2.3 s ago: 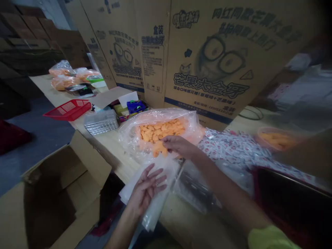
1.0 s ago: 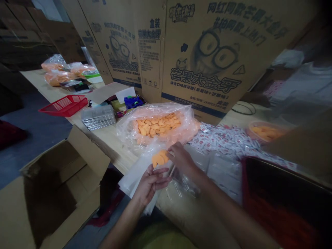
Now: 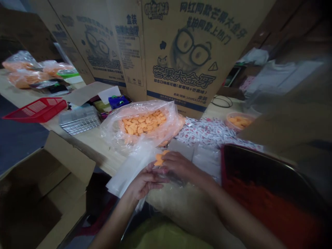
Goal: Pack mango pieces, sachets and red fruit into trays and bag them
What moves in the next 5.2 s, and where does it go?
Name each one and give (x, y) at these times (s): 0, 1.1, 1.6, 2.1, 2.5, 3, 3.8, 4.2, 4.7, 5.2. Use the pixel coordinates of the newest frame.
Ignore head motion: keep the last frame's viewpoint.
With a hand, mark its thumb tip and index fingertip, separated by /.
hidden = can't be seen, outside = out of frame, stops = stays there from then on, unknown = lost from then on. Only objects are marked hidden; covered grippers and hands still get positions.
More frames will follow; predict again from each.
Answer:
clear plastic compartment tray: (167, 174) (187, 158) (189, 155) (188, 156) (191, 156) (200, 162) (205, 165) (211, 166) (216, 169) (219, 170)
handful of orange mango pieces: (160, 158) (186, 141) (184, 139) (183, 140) (187, 140) (196, 145) (202, 148) (208, 150) (214, 152) (216, 154)
white sachet with red print: hidden (200, 134) (184, 153) (182, 153) (186, 154) (193, 160) (197, 162) (203, 163) (208, 166) (210, 166)
white sachet with red print: hidden hidden hidden hidden (201, 144) (206, 157) (211, 161) (216, 163) (223, 166) (226, 167)
left hand: (159, 179)/(160, 163) (185, 162)/(183, 146) (184, 162)/(182, 144) (182, 162)/(181, 145) (185, 163)/(185, 145) (190, 169)/(192, 148) (195, 172)/(196, 151) (200, 172)/(202, 153) (205, 175)/(207, 157) (207, 176)/(210, 158)

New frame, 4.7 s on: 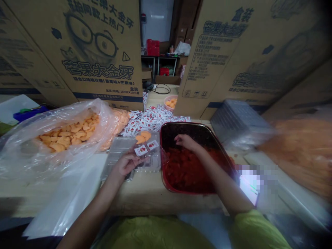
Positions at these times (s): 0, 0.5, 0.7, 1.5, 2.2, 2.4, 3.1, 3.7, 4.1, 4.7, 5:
clear plastic compartment tray: (148, 149) (150, 150) (153, 150) (153, 149) (157, 151) (158, 151) (158, 151) (156, 151) (157, 151) stops
handful of orange mango pieces: (143, 136) (146, 137) (148, 137) (149, 136) (153, 138) (154, 138) (154, 138) (152, 138) (153, 138) stops
white sachet with red print: (141, 150) (143, 150) (146, 150) (146, 149) (150, 151) (151, 151) (151, 151) (149, 151) (150, 152) (153, 151) (153, 150)
white sachet with red print: (152, 145) (155, 145) (158, 145) (158, 144) (162, 147) (163, 147) (163, 148) (161, 147) (162, 147) (164, 147) (165, 147)
left hand: (139, 159)/(139, 142) (141, 159)/(143, 142) (143, 159)/(145, 142) (142, 158)/(145, 141) (147, 160)/(149, 141) (148, 160)/(150, 142) (148, 161)/(150, 142) (147, 161)/(148, 142) (147, 161)/(149, 142) stops
right hand: (177, 143)/(175, 142) (181, 142)/(177, 140) (175, 146)/(171, 146) (186, 183)/(179, 177) (177, 161)/(171, 156) (177, 161)/(171, 156) (167, 161)/(161, 161) (171, 159)/(171, 160) (170, 157)/(168, 156) (165, 161)/(163, 161) (170, 161)/(169, 164)

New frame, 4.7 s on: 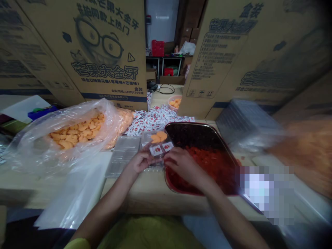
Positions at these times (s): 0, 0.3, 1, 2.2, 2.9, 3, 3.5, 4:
clear plastic compartment tray: (161, 150) (162, 150) (164, 150) (160, 150) (147, 152) (143, 151) (124, 155) (115, 178)
handful of orange mango pieces: (159, 137) (159, 137) (161, 138) (157, 137) (143, 138) (139, 138) (119, 142) (113, 161)
white sachet with red print: (156, 150) (156, 150) (158, 150) (153, 150) (140, 152) (136, 151) (117, 156) (105, 180)
white sachet with red print: (168, 147) (168, 146) (170, 147) (165, 147) (152, 147) (148, 146) (130, 150) (122, 173)
red fruit piece: hidden hidden (162, 163) (157, 163) (143, 167) (141, 167) (121, 173) (105, 202)
red fruit piece: hidden hidden hidden (165, 161) (151, 161) (147, 160) (129, 166) (116, 194)
dark red fruit piece: hidden hidden hidden hidden (158, 157) (154, 157) (137, 160) (126, 188)
left hand: (152, 160)/(154, 140) (152, 160)/(154, 140) (154, 159)/(155, 140) (151, 159)/(153, 141) (136, 161)/(139, 141) (133, 160)/(136, 141) (114, 166)/(116, 147) (98, 194)/(106, 166)
right hand: (168, 160)/(166, 161) (173, 160)/(172, 163) (183, 158)/(179, 157) (188, 158)/(185, 158) (166, 151)/(164, 150) (151, 163)/(149, 160) (139, 158)/(136, 158) (131, 138)/(130, 136)

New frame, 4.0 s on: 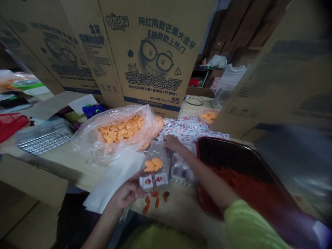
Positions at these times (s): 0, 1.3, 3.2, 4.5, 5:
clear plastic compartment tray: (155, 183) (154, 183) (157, 188) (157, 174) (168, 163)
handful of orange mango pieces: (154, 165) (153, 165) (158, 167) (155, 155) (165, 147)
white sachet with red print: (146, 182) (146, 183) (149, 187) (149, 173) (160, 162)
white sachet with red print: (161, 179) (161, 180) (166, 185) (164, 169) (174, 161)
red fruit piece: (147, 204) (146, 204) (149, 211) (150, 195) (161, 180)
red fruit piece: (156, 199) (155, 200) (158, 207) (160, 188) (170, 177)
dark red fruit piece: (166, 196) (165, 197) (170, 205) (170, 186) (180, 177)
clear plastic tray lid: (158, 154) (158, 154) (161, 152) (156, 173) (167, 162)
left hand: (140, 193)/(147, 168) (139, 194)/(147, 168) (144, 197)/(151, 171) (145, 168)/(151, 162) unknown

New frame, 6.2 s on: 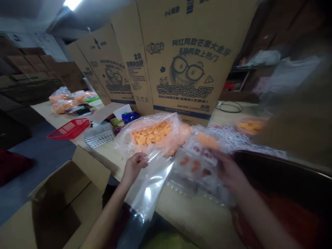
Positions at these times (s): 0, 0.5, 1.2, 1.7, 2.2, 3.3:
clear plastic compartment tray: (201, 156) (189, 135) (186, 137) (184, 143) (180, 146) (168, 161)
handful of orange mango pieces: (207, 141) (202, 125) (197, 127) (194, 131) (189, 132) (167, 143)
white sachet with red print: (196, 149) (186, 128) (182, 131) (180, 138) (175, 140) hidden
white sachet with red print: (209, 156) (196, 138) (191, 142) (191, 146) (187, 148) hidden
red fruit piece: (185, 161) (172, 134) (168, 139) (168, 147) (165, 151) hidden
red fruit piece: (196, 166) (180, 142) (176, 144) (176, 152) (174, 155) hidden
dark red fruit piece: (206, 173) (186, 149) (182, 152) (183, 158) (181, 161) hidden
clear plastic tray lid: (201, 155) (189, 134) (186, 137) (184, 142) (180, 145) (168, 160)
clear plastic packaging bag: (150, 185) (155, 192) (164, 201) (155, 194) (153, 196) (160, 193)
left hand: (148, 159)/(147, 158) (161, 170)/(158, 161) (161, 169)/(159, 162) (156, 164)/(152, 158) (155, 162)/(154, 157) (159, 157)/(162, 157)
right hand: (209, 152)/(208, 148) (201, 135)/(201, 130) (195, 138)/(197, 135) (193, 142)/(196, 138) (189, 143)/(191, 138) (178, 149)/(179, 139)

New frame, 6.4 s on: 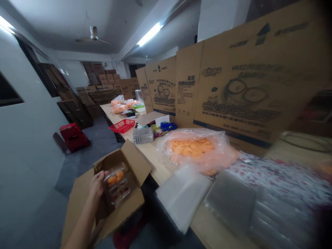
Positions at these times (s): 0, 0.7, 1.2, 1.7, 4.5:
clear plastic compartment tray: (117, 185) (116, 187) (115, 188) (128, 187) (177, 226)
handful of orange mango pieces: (116, 178) (114, 180) (113, 182) (128, 186) (176, 221)
clear plastic tray lid: (117, 185) (116, 186) (115, 187) (128, 184) (176, 222)
clear plastic packaging bag: (117, 188) (116, 189) (116, 189) (125, 190) (178, 231)

